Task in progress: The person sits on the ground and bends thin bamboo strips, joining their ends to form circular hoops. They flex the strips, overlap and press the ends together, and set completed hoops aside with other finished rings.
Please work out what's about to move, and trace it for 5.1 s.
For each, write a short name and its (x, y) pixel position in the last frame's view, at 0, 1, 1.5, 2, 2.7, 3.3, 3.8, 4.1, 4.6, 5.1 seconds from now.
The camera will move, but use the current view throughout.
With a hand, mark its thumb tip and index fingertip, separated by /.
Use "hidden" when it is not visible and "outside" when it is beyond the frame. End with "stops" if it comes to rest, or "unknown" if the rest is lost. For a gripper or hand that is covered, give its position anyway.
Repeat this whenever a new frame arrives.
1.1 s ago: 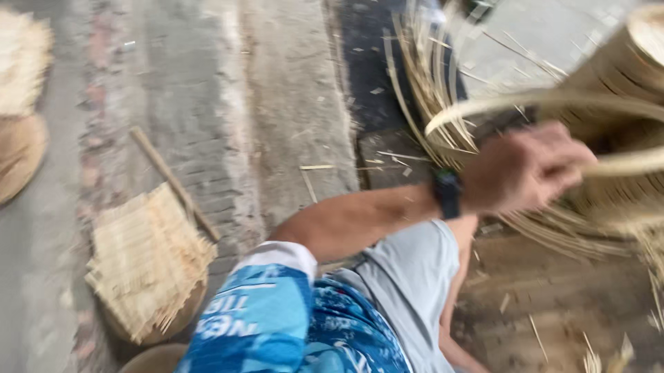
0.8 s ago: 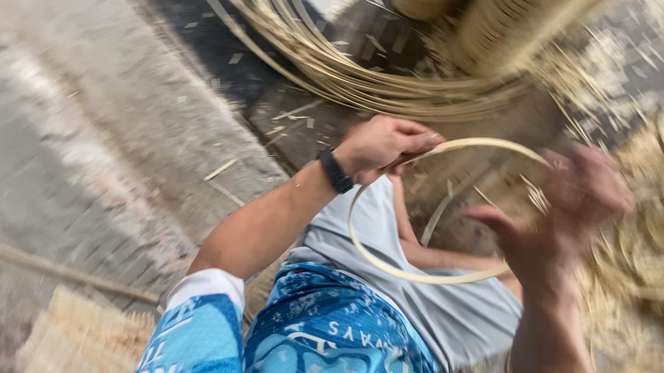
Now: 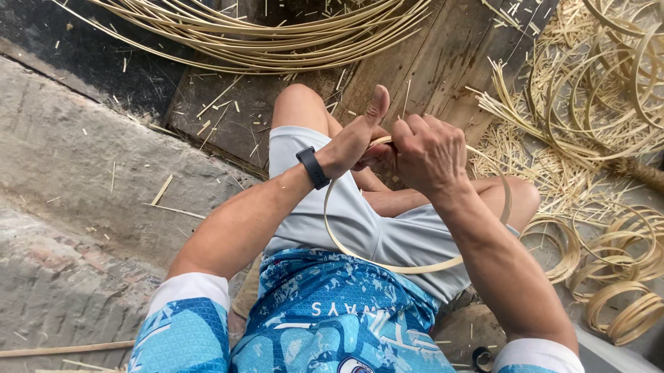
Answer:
bamboo hoop: (417, 204) (425, 110) (415, 111) (410, 84) hidden hidden hidden hidden hidden hidden
flat flexible bamboo strip: hidden hidden hidden hidden hidden hidden (292, 38) (382, 164) (355, 184) (381, 199)
left hand: (374, 92)/(365, 146) (321, 66)/(333, 96) (314, 57)/(319, 92) (298, 47)/(317, 75) (325, 76)/(325, 72) (290, 73)/(287, 58) (296, 48)/(295, 42) (357, 169)/(359, 166) (240, 84)/(185, 62) (241, 10)/outside
right hand: (374, 140)/(407, 142) (530, 130)/(496, 127) (523, 136)/(489, 128) (490, 156)/(455, 175) (592, 174)/(568, 167) (535, 180)/(521, 177) (523, 173)/(514, 168) (579, 172)/(550, 149) (651, 197)/(645, 197) (642, 179)/(624, 199)

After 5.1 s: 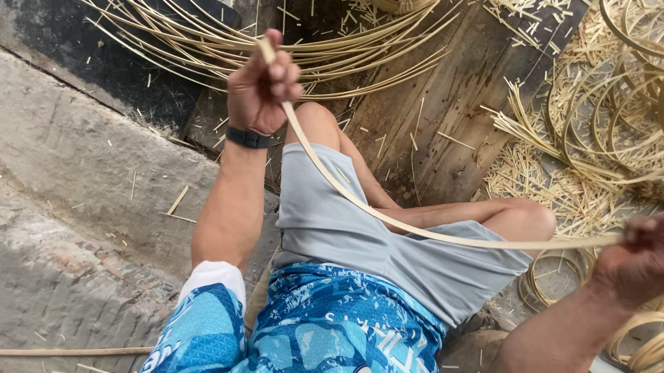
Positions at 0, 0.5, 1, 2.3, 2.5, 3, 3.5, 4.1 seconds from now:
flat flexible bamboo strip: (389, 221) (423, 210) (430, 218) (433, 204) (449, 185) (371, 140) (448, 203) (453, 208)
thin bamboo binding thread: (414, 176) (414, 176) (414, 176) (414, 176) (414, 176) hidden hidden (419, 244)
left hand: (257, 37)/(277, 25) (459, 181)/(435, 195) (456, 203)/(437, 210) (441, 189)/(437, 204) (412, 163)/(416, 182) (287, 146)/(303, 157) (427, 191)/(426, 207) (427, 198)/(429, 211)
right hand: outside/(648, 231) (480, 204)/(455, 193) (466, 216)/(480, 200) (476, 210)/(491, 203) (525, 173)/(514, 170) (404, 138)/(416, 139) (571, 240)/(553, 251) (448, 280)/(446, 292)

